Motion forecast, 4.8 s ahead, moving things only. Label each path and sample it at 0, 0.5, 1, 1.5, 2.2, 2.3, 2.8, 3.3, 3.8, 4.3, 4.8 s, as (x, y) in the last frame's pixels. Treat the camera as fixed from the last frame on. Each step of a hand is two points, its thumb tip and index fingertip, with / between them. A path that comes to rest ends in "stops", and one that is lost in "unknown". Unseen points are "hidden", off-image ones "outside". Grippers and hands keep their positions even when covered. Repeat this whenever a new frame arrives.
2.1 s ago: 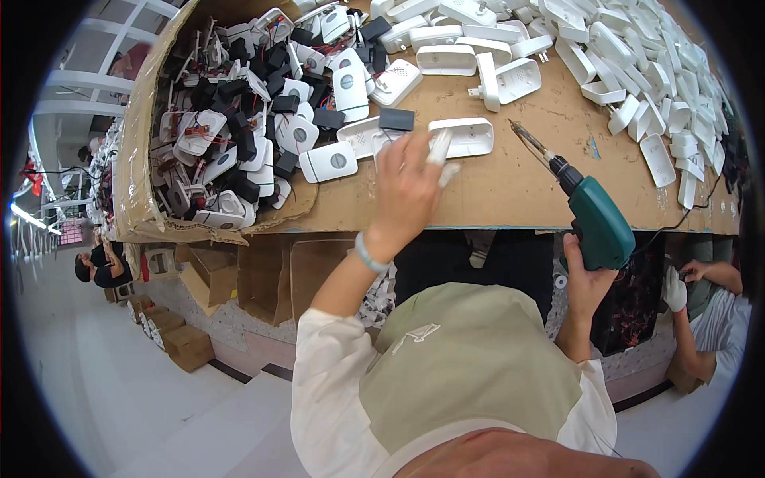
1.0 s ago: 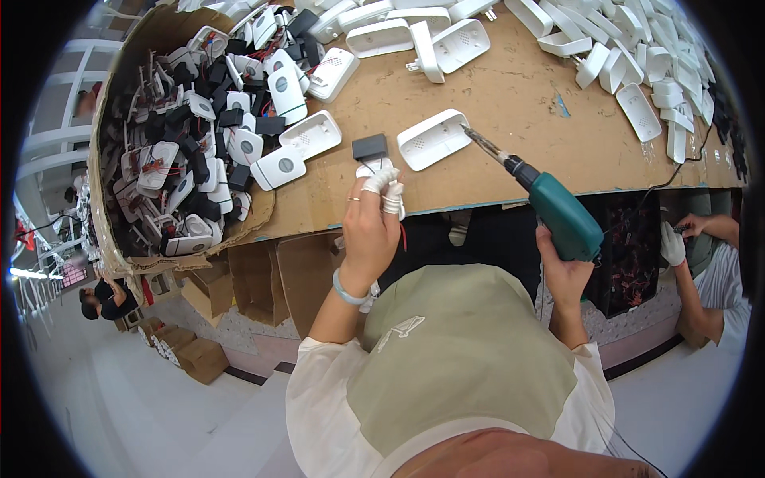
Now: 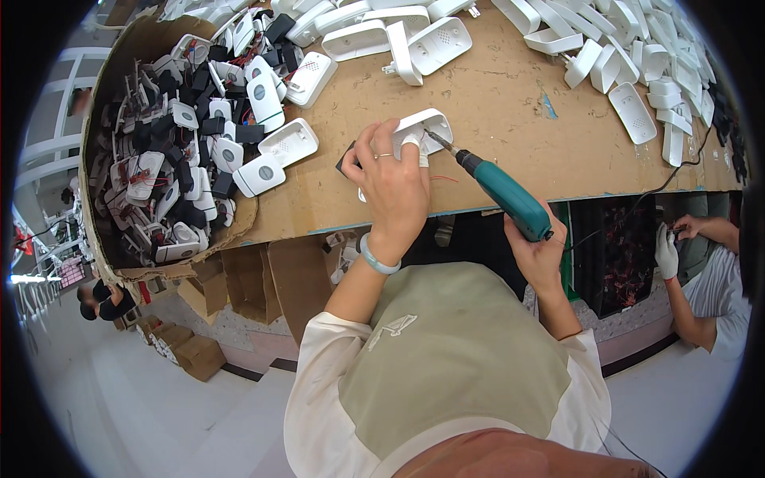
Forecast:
green soldering gun: (507, 196) (505, 198) (507, 199) (510, 197) (516, 198) (524, 201) (508, 195) (509, 195) (516, 194) (541, 209) (550, 214)
left hand: (417, 157)/(410, 155) (418, 156)/(410, 153) (417, 156)/(410, 153) (416, 156)/(410, 152) (416, 156)/(409, 151) (416, 155)/(409, 151) (416, 156)/(408, 150) (416, 155)/(407, 149) (415, 155)/(408, 151) (418, 157)/(408, 155) (428, 184)/(437, 168)
right hand: (509, 219)/(515, 198) (508, 224)/(515, 200) (509, 224)/(516, 201) (510, 219)/(519, 200) (511, 220)/(519, 203) (515, 222)/(521, 209) (508, 216)/(515, 202) (508, 216)/(516, 200) (512, 219)/(518, 202) (525, 230)/(532, 221) (531, 232)/(536, 225)

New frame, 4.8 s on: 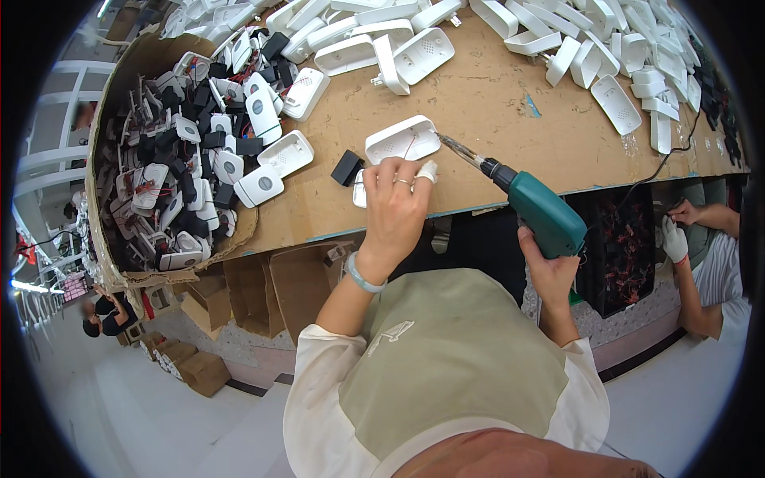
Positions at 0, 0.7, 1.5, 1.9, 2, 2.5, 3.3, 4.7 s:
green soldering gun: (540, 210) (507, 192) (496, 190) (499, 191) (494, 190) (492, 191) (546, 203) (545, 174)
left hand: (420, 188)/(427, 172) (402, 159)/(398, 146) (408, 149)/(401, 142) (409, 149)/(401, 141) (408, 149)/(401, 142) (407, 148)/(402, 142) (407, 150)/(400, 138) (327, 199)/(313, 185)
right hand: (523, 229)/(527, 222) (501, 216)/(508, 205) (499, 212)/(506, 192) (500, 214)/(508, 192) (499, 214)/(506, 191) (499, 216)/(504, 193) (525, 224)/(533, 217) (516, 209)/(528, 193)

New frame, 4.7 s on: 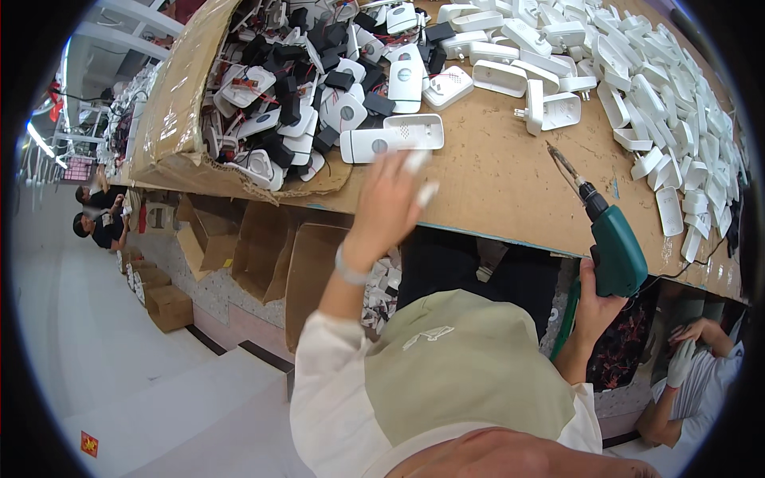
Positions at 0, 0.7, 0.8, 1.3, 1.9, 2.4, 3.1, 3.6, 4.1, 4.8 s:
green soldering gun: (614, 243) (628, 244) (621, 242) (618, 254) (602, 257) (583, 256) (564, 242) (563, 239) (557, 241) (566, 248)
white plastic housing shell: (414, 131) (414, 131) (414, 131) (414, 131) (414, 131) (414, 131) (503, 167) stops
white cover with wires and black module: (371, 146) (376, 148) (379, 152) (418, 172) (405, 171) (469, 210) (449, 219) stops
left hand: (426, 190)/(421, 171) (393, 156)/(364, 137) (388, 160)/(368, 142) (405, 172)/(372, 151) (432, 164)/(419, 136) (482, 197)/(482, 182) (502, 181)/(496, 182) stops
right hand: (585, 262)/(597, 253) (600, 259)/(612, 250) (594, 257)/(606, 249) (589, 267)/(603, 258) (578, 270)/(590, 262) (566, 270)/(572, 265) (558, 259)/(567, 247) (558, 257)/(566, 245) (555, 261)/(566, 245) (560, 266)/(571, 249)

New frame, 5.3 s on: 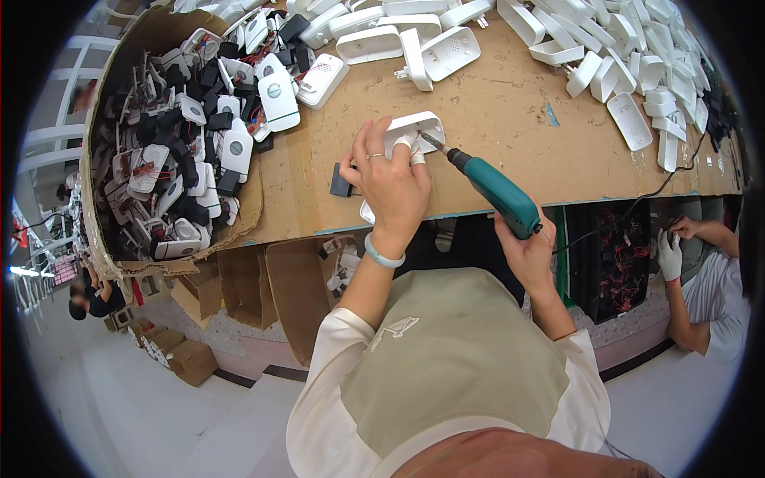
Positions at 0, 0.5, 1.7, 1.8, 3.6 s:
green soldering gun: (496, 194) (497, 194) (534, 216) (532, 214) (499, 194)
white cover with wires and black module: (367, 212) (367, 211) (395, 187) (396, 185) (371, 205)
left hand: (412, 157)/(407, 154) (412, 157)/(407, 154) (404, 181)/(411, 162) (405, 178)/(411, 159) (416, 151)/(413, 143)
right hand: (499, 215)/(506, 198) (501, 216)/(508, 196) (518, 234)/(525, 225) (518, 234)/(524, 225) (502, 219)/(511, 198)

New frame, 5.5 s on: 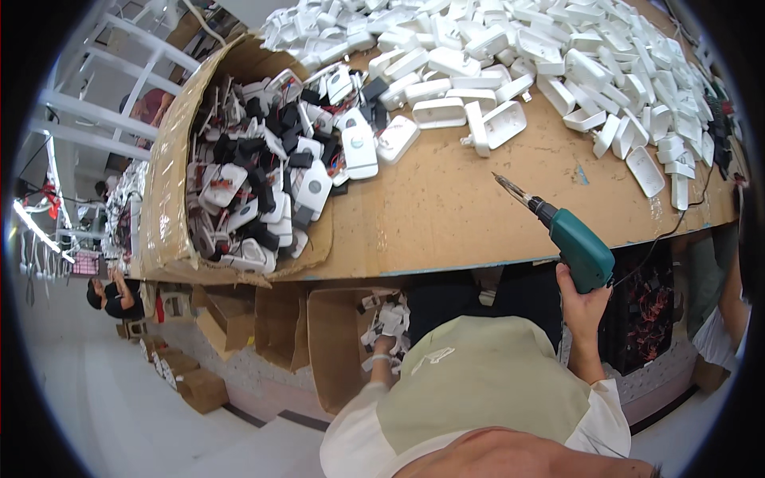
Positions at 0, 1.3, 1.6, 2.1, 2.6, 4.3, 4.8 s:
green soldering gun: (576, 245) (635, 231) (626, 237) (626, 240) (627, 253) (527, 254) (527, 254)
white cover with wires and black module: (360, 151) (360, 125) (349, 164) (381, 219) (381, 219) (430, 248) (430, 249)
white plastic housing shell: (440, 114) (440, 114) (440, 114) (476, 152) (478, 197) stops
left hand: (393, 340)/(389, 336) (379, 145)/(356, 138) (333, 175)/(327, 166) (459, 171)/(457, 151) (437, 201)/(410, 173) (454, 228)/(451, 210) (456, 227)/(452, 206)
right hand: (563, 266)/(570, 259) (604, 250)/(614, 235) (593, 258)/(604, 245) (593, 261)/(610, 245) (590, 269)/(609, 254) (532, 275)/(537, 255) (532, 277)/(537, 255)

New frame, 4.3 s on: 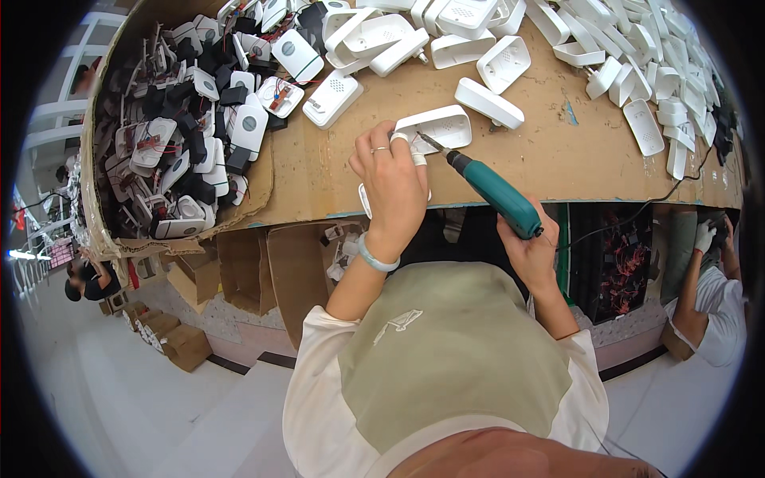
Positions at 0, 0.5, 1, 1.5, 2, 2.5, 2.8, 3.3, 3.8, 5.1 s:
green soldering gun: (496, 195) (496, 195) (528, 209) (527, 206) (503, 191) (502, 192) (501, 191) (497, 192) (553, 211) (502, 189)
white cover with wires and black module: (368, 200) (368, 200) (370, 200) (419, 188) (435, 178) stops
left hand: (409, 163)/(404, 143) (411, 162)/(405, 139) (408, 160)/(404, 144) (412, 175)/(415, 151) (416, 145)/(410, 140) stops
right hand: (502, 219)/(507, 197) (501, 221)/(508, 197) (518, 229)/(524, 219) (515, 227)/(522, 215) (505, 212)/(513, 194) (505, 216)/(512, 192) (506, 215)/(512, 193) (505, 216)/(513, 197) (532, 228)/(539, 220) (506, 214)/(513, 195)

